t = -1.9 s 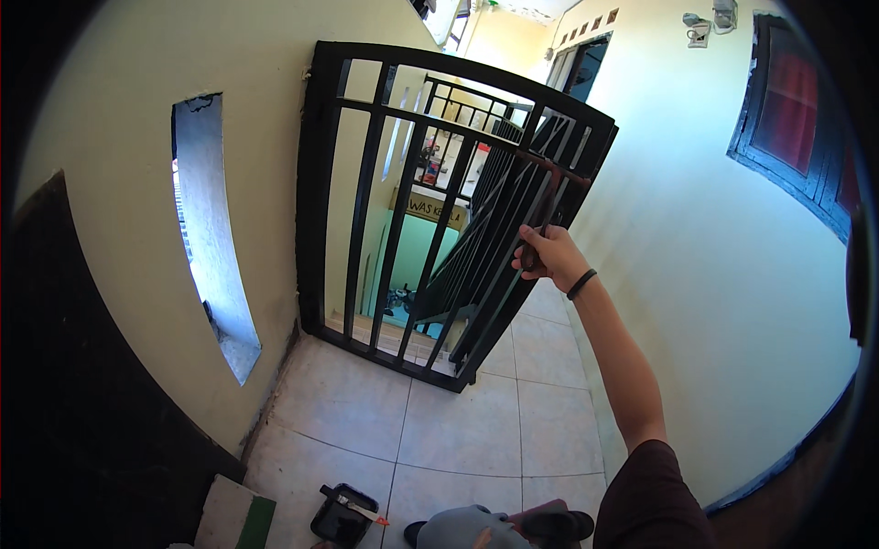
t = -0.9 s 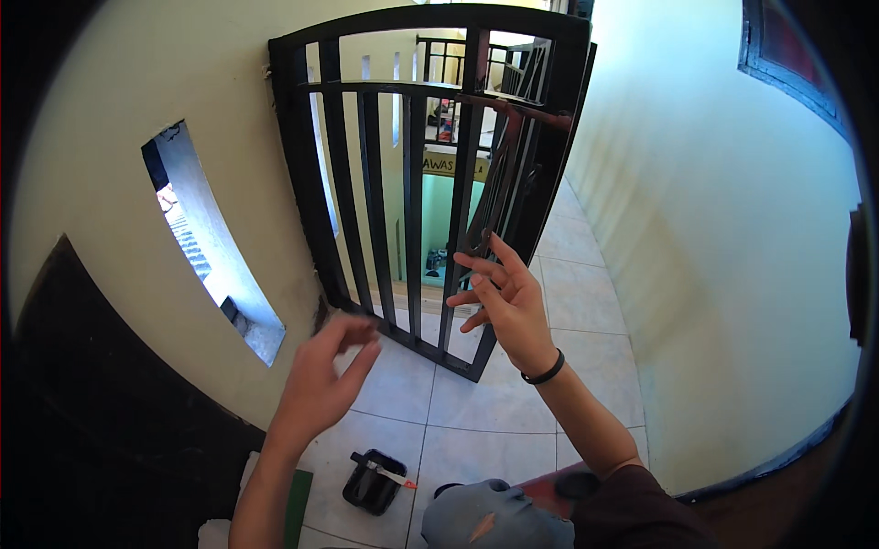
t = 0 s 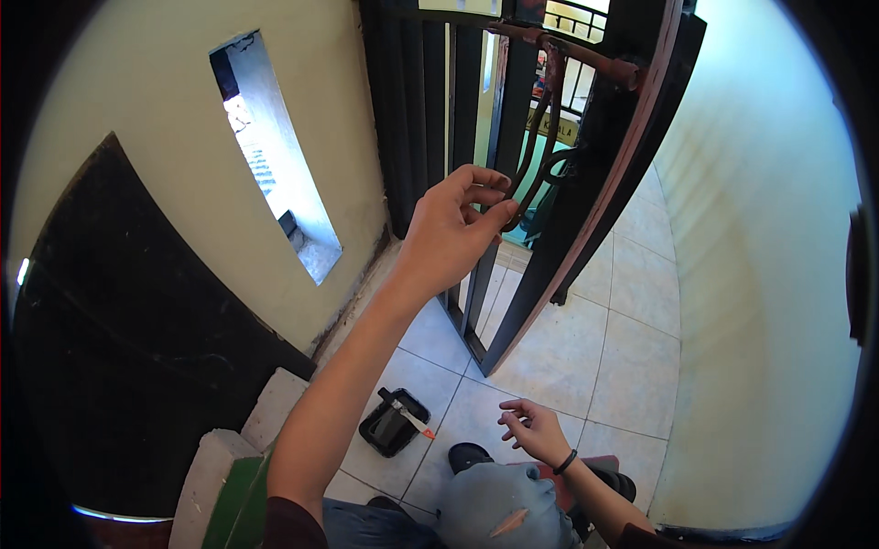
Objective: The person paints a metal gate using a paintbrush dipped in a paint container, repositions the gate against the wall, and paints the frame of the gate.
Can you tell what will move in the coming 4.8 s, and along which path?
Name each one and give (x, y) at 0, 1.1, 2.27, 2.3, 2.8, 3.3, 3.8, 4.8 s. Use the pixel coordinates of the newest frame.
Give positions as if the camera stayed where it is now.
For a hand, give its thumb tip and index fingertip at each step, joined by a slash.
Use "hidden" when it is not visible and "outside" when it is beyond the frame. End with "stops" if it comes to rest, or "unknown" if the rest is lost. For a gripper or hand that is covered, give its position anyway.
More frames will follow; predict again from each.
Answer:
red and black metal gate: (494, 151) (447, 215) (295, 175) (288, 175) (272, 149) stops
left hand: (509, 206)/(500, 189) (412, 230)/(406, 217) (234, 224)/(236, 219) (229, 223)/(230, 217) (178, 278)/(176, 259) (161, 339)/(150, 311) (198, 382)/(176, 356) (211, 373)/(205, 366)
right hand: (503, 417)/(500, 409) (426, 420)/(430, 419) (415, 441)/(419, 439) (416, 441)/(420, 439) (421, 438)/(426, 440) (423, 422)/(433, 416) (367, 110)/(365, 107) (205, 247)/(229, 198)

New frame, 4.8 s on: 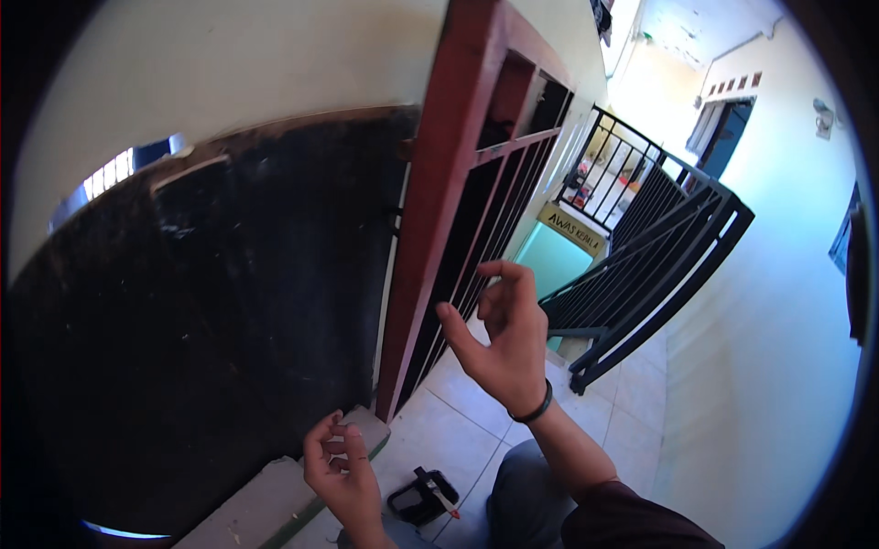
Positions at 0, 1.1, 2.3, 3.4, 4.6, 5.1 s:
red and black metal gate: (481, 220) (473, 191) (497, 238) (585, 275) (601, 269) (576, 287)
left hand: (353, 430)/(338, 419) (392, 400)/(377, 402) (451, 413)/(419, 392) (576, 440)/(571, 402) (578, 442)/(574, 408) (584, 437)/(577, 402)
right hand: (446, 313)/(489, 276) (489, 159)/(520, 163) (583, 403)/(582, 391) (674, 389)/(664, 384) (655, 383)/(647, 378) (663, 376)/(654, 372)

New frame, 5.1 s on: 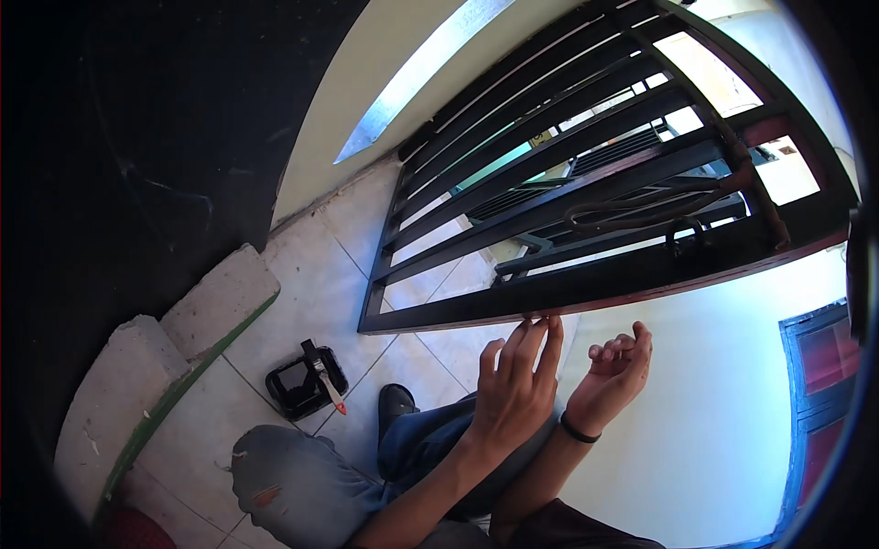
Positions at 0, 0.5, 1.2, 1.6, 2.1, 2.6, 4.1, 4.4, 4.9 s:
red and black metal gate: (577, 185) (571, 173) (588, 159) (580, 142) (597, 163) (604, 170) (424, 21) (414, 10) (415, 28)
left hand: (540, 366)/(553, 321) (541, 361)/(550, 315) (528, 358)/(532, 312) (518, 354)/(511, 299) (542, 376)/(550, 324) (542, 377)/(556, 329) (346, 259)/(314, 160) (328, 256)/(301, 150) (285, 294)/(223, 218)
right hand: (651, 335)/(637, 324) (652, 336)/(639, 322) (635, 332)/(622, 322) (629, 326)/(618, 317) (630, 330)/(617, 322) (629, 333)/(612, 323) (544, 333)/(520, 326) (550, 335)/(525, 330) (554, 331)/(526, 321)

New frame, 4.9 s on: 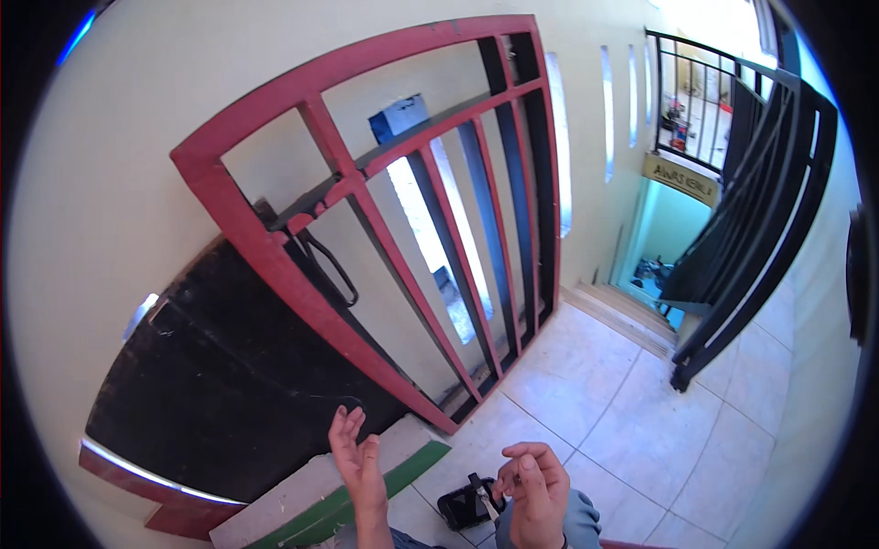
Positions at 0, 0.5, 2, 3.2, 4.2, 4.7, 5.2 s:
black plastic paint container: (468, 505) (468, 505) (471, 502) (479, 501) (479, 492) (498, 469) (534, 428)
paintbrush with orange-tipped handle: (485, 500) (485, 500) (485, 505) (503, 468) (508, 456) (537, 429) (622, 383)
left hand: (374, 438)/(341, 407) (330, 466)/(311, 430) (434, 505)/(440, 508) (450, 505)/(449, 508) (440, 492)/(446, 492) (452, 462)/(479, 456) (476, 419)/(503, 416)
right hand: (526, 455)/(505, 447) (613, 423)/(601, 426) (486, 526)/(490, 530) (504, 495)/(503, 495) (510, 487)/(508, 487) (539, 464)/(536, 462) (610, 428)/(607, 422)

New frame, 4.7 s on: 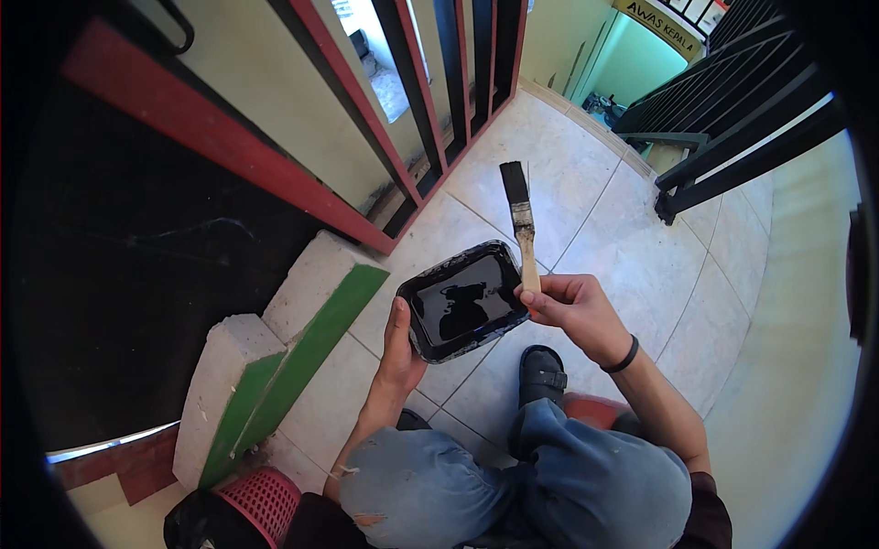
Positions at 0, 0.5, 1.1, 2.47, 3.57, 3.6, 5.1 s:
black plastic paint container: (464, 302) (496, 245) (684, 11) hidden hidden hidden hidden
paintbrush with orange-tipped handle: (525, 233) (646, 181) hidden hidden hidden hidden hidden
left hand: (395, 296)/(433, 281) (425, 220)/(463, 217) unknown
right hand: (529, 293)/(520, 289) (642, 243)/(631, 235) unknown

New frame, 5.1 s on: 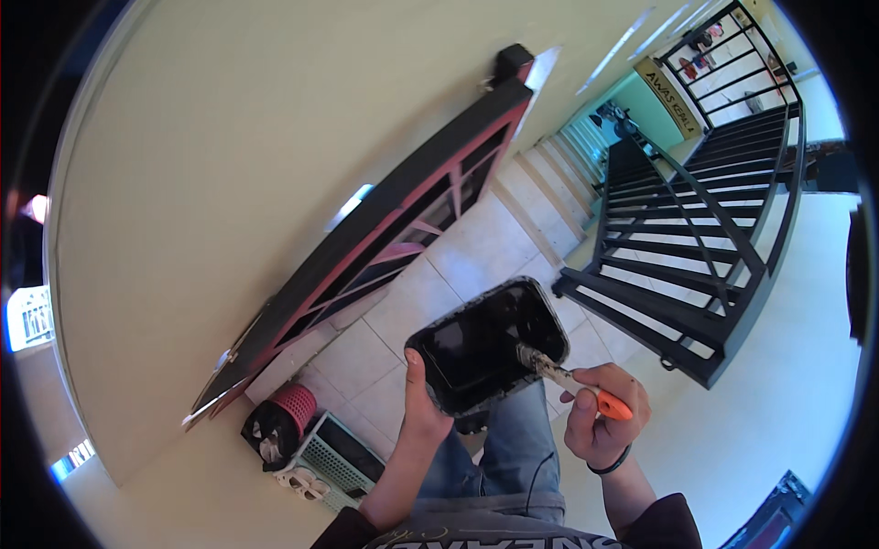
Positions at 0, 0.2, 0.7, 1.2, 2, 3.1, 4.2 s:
black plastic paint container: (486, 346) (450, 357) (430, 323) (405, 331) (382, 343) (373, 337) (367, 341)
paintbrush with orange-tipped handle: (556, 373) (492, 373) (446, 322) (420, 332) (384, 355) (377, 343) (339, 363)
left hand: (402, 349)/(443, 322) (380, 360)/(417, 338) (387, 325)/(412, 310) (367, 341)/(384, 324) (358, 351)/(367, 336) (349, 351)/(358, 331) (342, 357)/(350, 337)
right hand: (572, 386)/(583, 374) (511, 382)/(518, 371) (454, 323)/(458, 315) (428, 327)/(426, 322) (388, 354)/(387, 350) (378, 343)/(379, 338) (357, 374)/(352, 368)

